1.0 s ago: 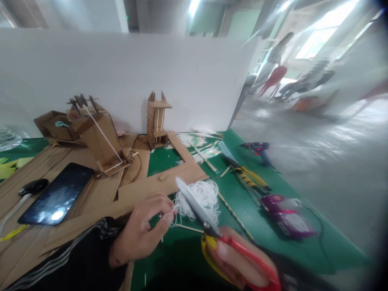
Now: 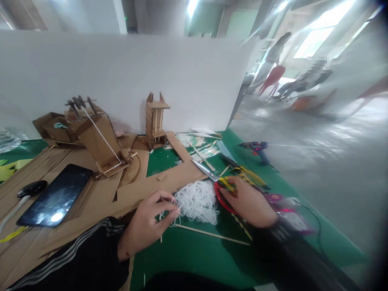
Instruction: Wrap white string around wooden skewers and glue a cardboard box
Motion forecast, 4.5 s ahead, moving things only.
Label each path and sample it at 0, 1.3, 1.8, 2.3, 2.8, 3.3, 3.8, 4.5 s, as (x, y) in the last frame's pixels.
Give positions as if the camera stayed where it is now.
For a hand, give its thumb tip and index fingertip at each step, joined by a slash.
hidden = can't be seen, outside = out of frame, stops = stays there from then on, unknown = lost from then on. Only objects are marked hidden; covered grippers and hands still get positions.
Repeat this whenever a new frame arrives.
skewer thickly wrapped in white string: (206, 133) (206, 133) (206, 133) (206, 133) (198, 135) (196, 127) (175, 203) (177, 199)
left hand: (175, 211)/(178, 213) (40, 122)/(33, 124) unknown
right hand: (223, 187)/(226, 179) (180, 197)/(182, 207) (193, 184)/(193, 194) (216, 148)/(212, 148) (201, 136)/(204, 133) (198, 130)/(198, 127) (191, 210)/(186, 204) (187, 205)/(185, 200)

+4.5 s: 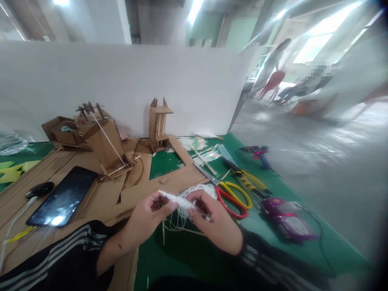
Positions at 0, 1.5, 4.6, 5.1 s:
scissors with red and yellow handles: (221, 186) (219, 185) (223, 170) (216, 170)
skewer thickly wrapped in white string: (181, 201) (190, 224) stops
left hand: (175, 204)/(173, 201) (175, 207)/(176, 212) unknown
right hand: (190, 208)/(188, 203) (229, 196)/(226, 188) (224, 176)/(230, 174) (221, 177)/(226, 176)

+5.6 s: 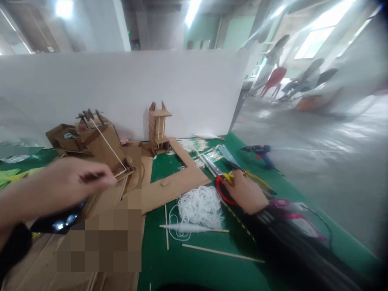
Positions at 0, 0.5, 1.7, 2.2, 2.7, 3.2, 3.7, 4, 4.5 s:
skewer thickly wrapped in white string: (190, 228) (193, 230) (195, 215) (190, 211) (187, 173) (206, 137) stops
plain wooden skewer: (222, 254) (222, 254) (222, 254) (222, 254) (222, 254) (222, 254) (222, 254) (222, 254) (207, 244)
left hand: (115, 175)/(108, 179) (184, 232)/(181, 226) (181, 216)/(178, 217) (181, 212)/(178, 211) (177, 206)/(169, 187) (186, 249)/(188, 236) (182, 237)/(185, 229) (180, 252)/(179, 235) (172, 219)/(175, 221)
right hand: (226, 179)/(232, 178) (220, 234)/(217, 233) (218, 216)/(215, 215) (201, 213)/(198, 212) (196, 171)/(196, 173) (207, 139)/(209, 136) (206, 141)/(207, 139) (210, 244)/(212, 238) (216, 247)/(208, 245)

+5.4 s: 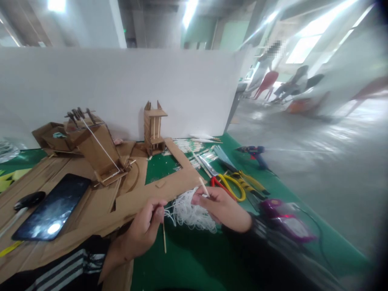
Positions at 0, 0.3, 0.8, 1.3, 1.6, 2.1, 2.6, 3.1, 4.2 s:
tangled bundle of white string: (192, 210) (192, 210) (196, 201) (197, 202) (197, 202) (196, 202) (196, 203) (194, 208) (194, 205)
plain wooden skewer: (209, 197) (220, 205) (211, 228) (190, 220) (188, 220) (186, 220) (184, 225) (181, 201) (164, 206)
left hand: (160, 209)/(164, 204) (162, 211)/(168, 205) (181, 221)/(185, 225) (170, 209)/(174, 216) (171, 209)/(174, 216) (170, 209)/(172, 209) (171, 217)/(174, 221) (159, 198)/(162, 197) (167, 208)/(168, 204)
right hand: (192, 196)/(194, 204) (205, 191)/(204, 201) (186, 214)/(189, 225) (182, 214)/(175, 220) (182, 216)/(172, 225) (183, 219)/(179, 229) (184, 225)/(177, 237) (207, 204)/(201, 212) (191, 211)/(189, 222)

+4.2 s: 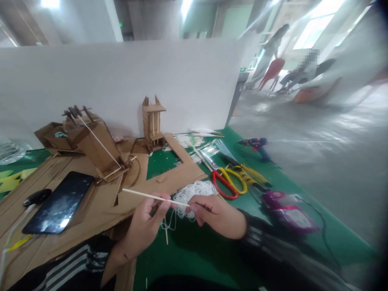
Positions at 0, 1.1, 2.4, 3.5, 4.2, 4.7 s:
plain wooden skewer: (164, 200) (172, 207) (173, 207) (174, 209) (174, 212) (171, 209)
left hand: (167, 201)/(168, 198) (177, 211)/(178, 211) (178, 214)/(180, 206) (179, 218)/(180, 208) (181, 218)/(182, 214) (179, 214)/(180, 217)
right hand: (190, 204)/(189, 215) (185, 211)/(174, 208) (182, 210)/(177, 217) (182, 213)/(179, 223) (180, 210)/(183, 213) (186, 219)/(177, 214)

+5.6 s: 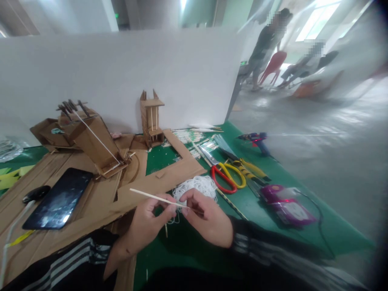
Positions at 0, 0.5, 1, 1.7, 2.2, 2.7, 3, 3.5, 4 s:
tangled bundle of white string: (195, 189) (194, 189) (193, 191) (191, 193) (190, 194) (189, 194) (189, 196) stops
plain wooden skewer: (168, 201) (166, 200) (166, 198) (166, 195) stops
left hand: (174, 206)/(175, 203) (174, 203)/(176, 201) (171, 200)/(172, 197) (169, 197)/(169, 192) (168, 196)/(168, 192) (168, 195)/(168, 191) stops
right hand: (183, 206)/(181, 206) (186, 204)/(184, 204) (189, 201)/(188, 203) (191, 198)/(190, 200) (192, 195)/(192, 199) (194, 194)/(194, 200) (195, 194)/(194, 196) (197, 193)/(195, 193) (199, 191)/(198, 199)

